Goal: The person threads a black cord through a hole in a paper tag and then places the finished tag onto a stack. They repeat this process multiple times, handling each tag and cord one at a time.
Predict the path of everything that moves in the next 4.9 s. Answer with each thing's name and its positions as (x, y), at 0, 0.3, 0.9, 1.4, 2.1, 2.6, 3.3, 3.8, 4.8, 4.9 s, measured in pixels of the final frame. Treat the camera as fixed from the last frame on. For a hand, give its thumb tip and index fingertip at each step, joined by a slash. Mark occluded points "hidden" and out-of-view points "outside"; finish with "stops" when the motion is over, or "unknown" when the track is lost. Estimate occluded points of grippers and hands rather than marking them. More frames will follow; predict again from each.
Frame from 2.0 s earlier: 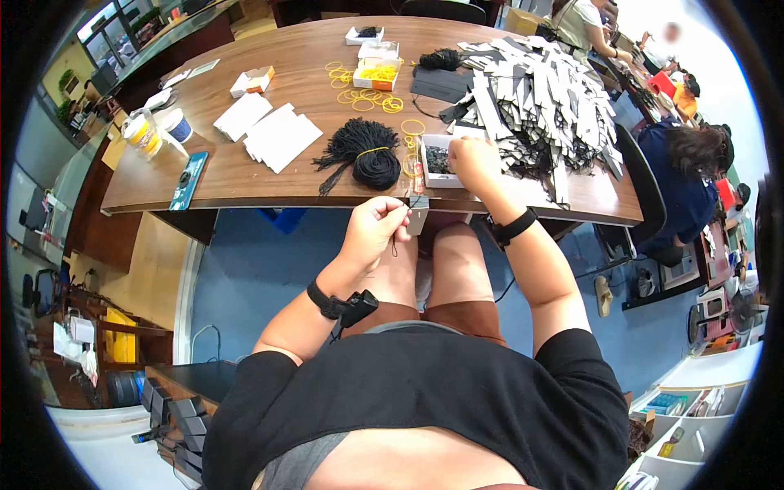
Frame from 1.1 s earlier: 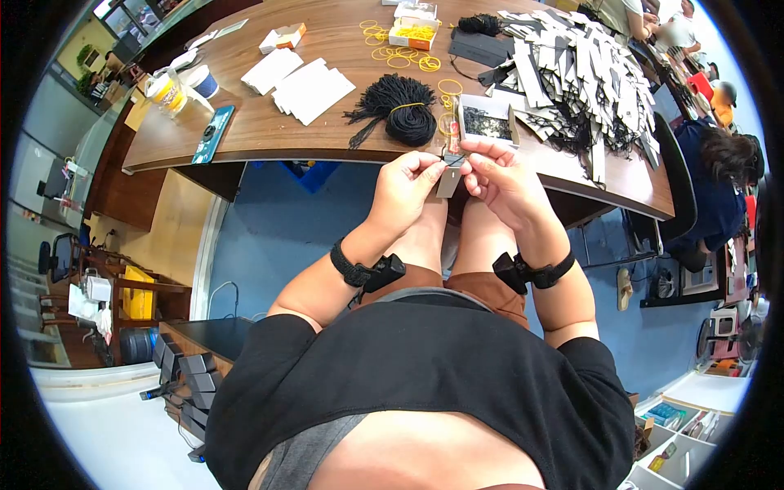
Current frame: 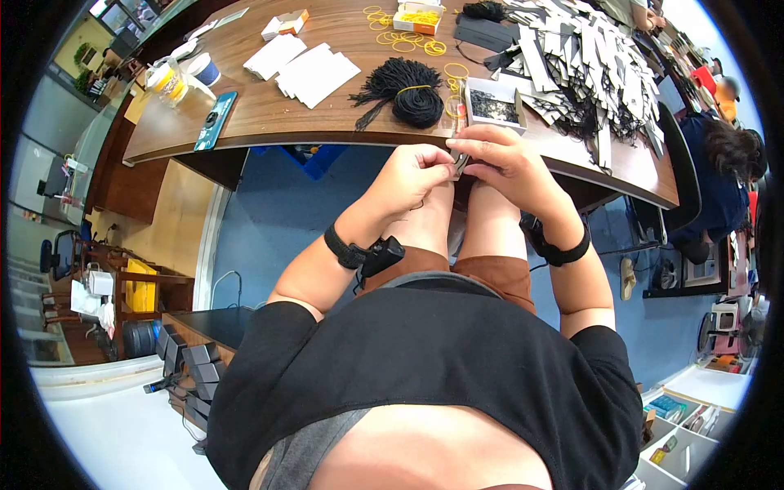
left hand: (454, 169)/(457, 171) (451, 173)/(455, 179) (445, 155)/(452, 163) (459, 181)/(460, 176) (461, 176)/(463, 172) (462, 174)/(463, 172) (458, 165)/(464, 164) (462, 168)/(466, 163) (468, 172)/(471, 169) (468, 171)/(471, 168)
right hand: (470, 169)/(456, 145) (476, 172)/(471, 162) (474, 191)/(470, 180) (471, 179)/(472, 172) (473, 169)/(476, 189) (467, 176)/(470, 174) (472, 170)/(474, 157) (481, 164)/(481, 167) (500, 160)/(496, 148) (478, 176)/(480, 165)

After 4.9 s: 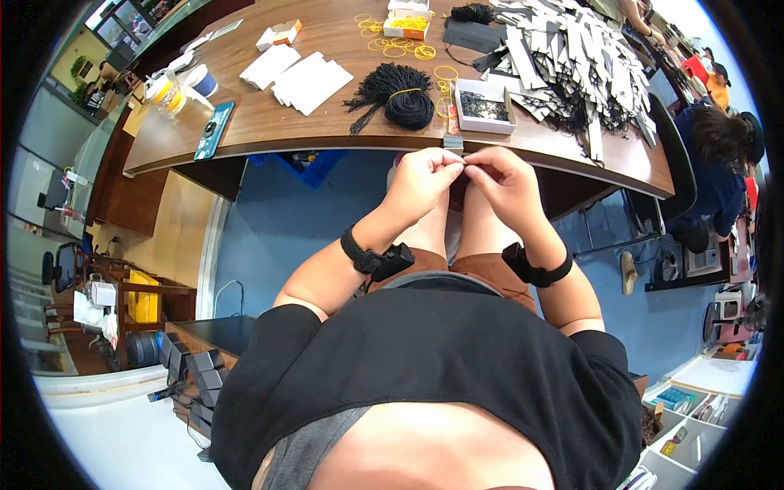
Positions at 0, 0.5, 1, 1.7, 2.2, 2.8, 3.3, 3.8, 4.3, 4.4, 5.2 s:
white paper tag: (451, 155) (451, 155) (451, 155) (451, 155) (445, 154) (446, 155) (443, 159) (445, 159) (442, 160) (444, 162) (444, 170)
black cord: (464, 163) (454, 172) (461, 183) (446, 185) (450, 169) (451, 167) (450, 170) (451, 177) (450, 172) (449, 172) (444, 184)
left hand: (459, 168)/(462, 166) (450, 170)/(448, 171) (456, 183)/(449, 181) (449, 169)/(445, 167) (448, 175)/(449, 176) (447, 176)/(449, 179) (443, 181)/(445, 182) stops
right hand: (469, 172)/(470, 161) (459, 178)/(458, 161) (465, 171)/(465, 173) (451, 173)/(451, 179) (467, 163)/(462, 150) (461, 161)/(464, 154) (461, 164)/(463, 158) (465, 163)/(464, 159) (463, 163)/(465, 159) (462, 162)/(464, 159) (458, 178)/(460, 172)

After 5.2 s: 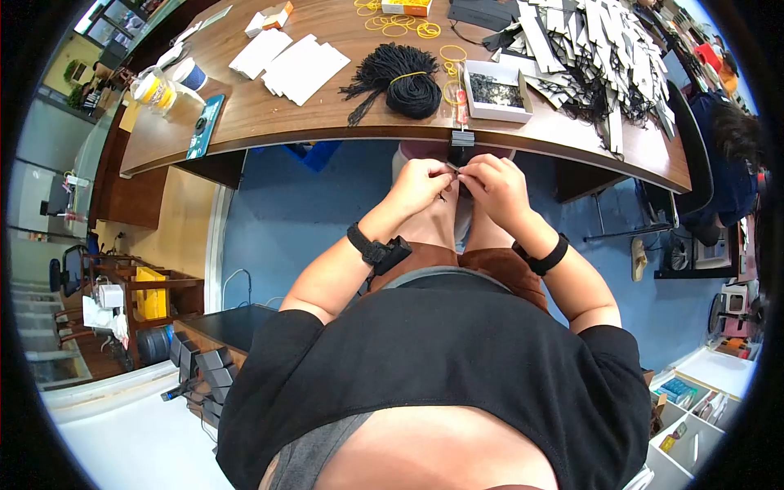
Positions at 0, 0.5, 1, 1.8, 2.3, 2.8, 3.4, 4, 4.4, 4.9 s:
white paper tag: (453, 170) (452, 178) (453, 170) (455, 177) (463, 167) (451, 197) (481, 178) hidden hidden hidden
black cord: (453, 179) (447, 175) (429, 171) (442, 172) (471, 162) (500, 165) hidden hidden hidden hidden
white paper tag: hidden hidden hidden hidden hidden hidden hidden (289, 84) (459, 154) (464, 173)
left hand: (452, 176)/(454, 180) (443, 177)/(443, 182) (411, 181)/(413, 183) (440, 154)/(451, 155) (468, 177)/(479, 164) (465, 178)/(473, 185) (463, 163)/(466, 144) (314, 95)/(306, 92) (445, 170)/(443, 166) (458, 167)/(461, 172)
right hand: (468, 174)/(471, 167) (473, 152)/(471, 155) (490, 147)/(483, 150) (454, 180)/(449, 149) (469, 164)/(466, 160) (527, 150)/(535, 148) (500, 171)/(506, 165) (532, 89)/(533, 75) (463, 154)/(460, 158) (468, 174)/(470, 175)

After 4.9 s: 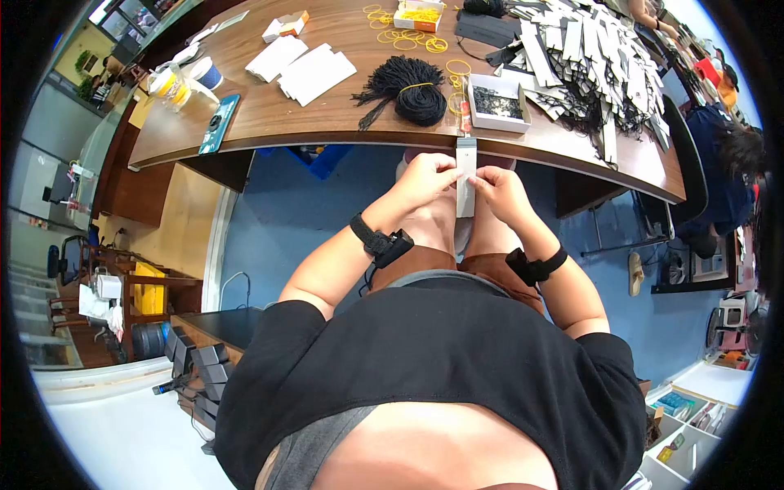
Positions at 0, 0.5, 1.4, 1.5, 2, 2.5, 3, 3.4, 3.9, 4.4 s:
white paper tag: (466, 179) (462, 175) (462, 163) stops
black cord: hidden hidden (416, 104) (416, 105) (439, 124) (453, 185) (479, 159) (483, 155) (468, 142) (462, 138)
left hand: (460, 172)/(463, 177) (460, 162)/(456, 166) (443, 155)/(447, 161) (444, 157)/(449, 164) (416, 118)/(442, 131) (454, 137)/(467, 150) (483, 172)/(493, 184) (479, 152)/(497, 150) (473, 147)/(477, 152) (463, 141)/(467, 145)
right hand: (470, 179)/(471, 180) (469, 170)/(474, 175) (424, 101)/(428, 98) (421, 103)/(425, 100) (443, 136)/(446, 136) (467, 194)/(467, 193) (489, 141)/(469, 148) (485, 148)/(474, 146) (504, 104)/(504, 100) (507, 94)/(511, 95)

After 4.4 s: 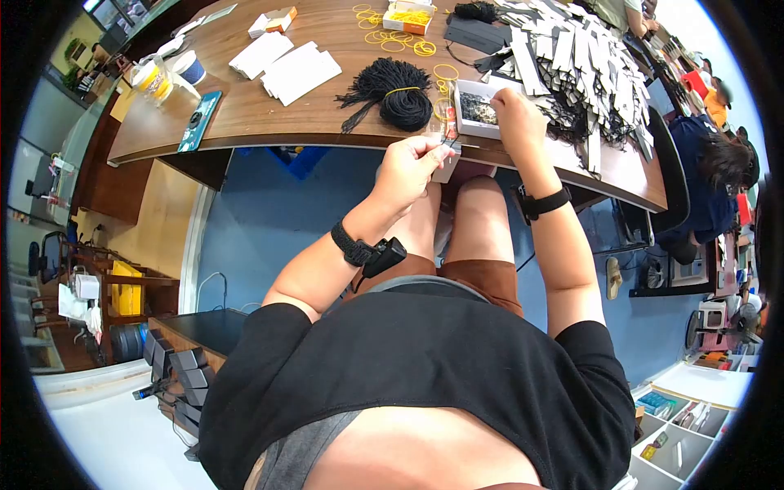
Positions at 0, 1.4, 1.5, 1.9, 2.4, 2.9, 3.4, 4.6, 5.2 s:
black cord: (448, 146) (455, 149) (456, 152) (455, 154) (457, 154) (463, 173) (460, 177) (459, 178) (462, 171)
left hand: (449, 149)/(453, 153) (452, 159)/(459, 161) (453, 163)/(458, 163) (449, 170)/(450, 174) (444, 159)/(440, 168) (454, 173)/(454, 182) (460, 180)/(463, 182) (456, 181)/(457, 176) (457, 173)/(459, 178)
right hand: (494, 102)/(498, 103) (463, 158)/(458, 153) (462, 156)/(460, 156) (467, 149)/(460, 134) (472, 159)/(474, 149) (477, 180)/(479, 175) (475, 188)/(474, 178) (466, 175)/(467, 198) (464, 177)/(464, 175)

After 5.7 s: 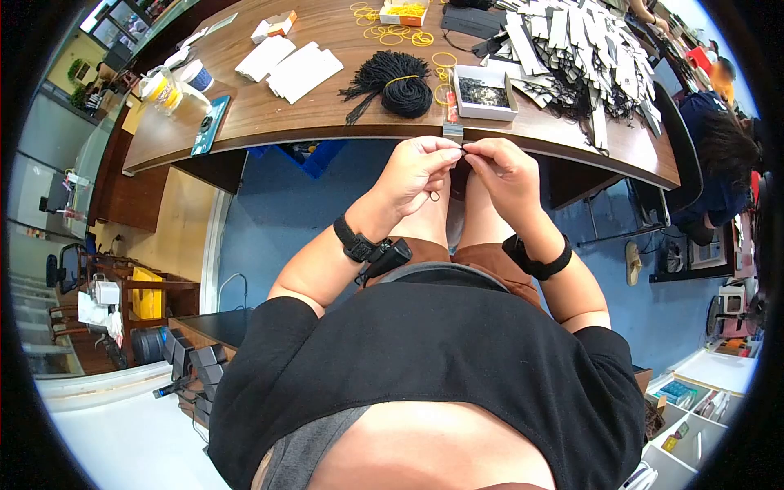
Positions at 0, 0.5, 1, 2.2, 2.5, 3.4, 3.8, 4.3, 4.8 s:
white paper tag: (450, 146) (450, 146) (450, 146) (450, 146) (450, 146) (442, 150) (439, 150) (439, 153) (443, 176)
black cord: (462, 148) (473, 152) (471, 156) (459, 158) (449, 162) (451, 159) (450, 160) (448, 160) (441, 184)
left hand: (455, 150)/(459, 151) (463, 157)/(466, 153) (461, 159)/(463, 158) (450, 156)/(451, 159) (445, 160)/(442, 156) (449, 165)/(451, 172) (450, 166)/(451, 169) (443, 170)/(446, 173) (446, 176)/(450, 182)
right hand: (474, 156)/(472, 149) (483, 157)/(485, 152) (489, 145)/(480, 144) (467, 161)/(469, 159) (481, 141)/(480, 142) (461, 156)/(457, 143) (458, 151)/(453, 140) (458, 151)/(462, 150) (451, 148)/(453, 149)

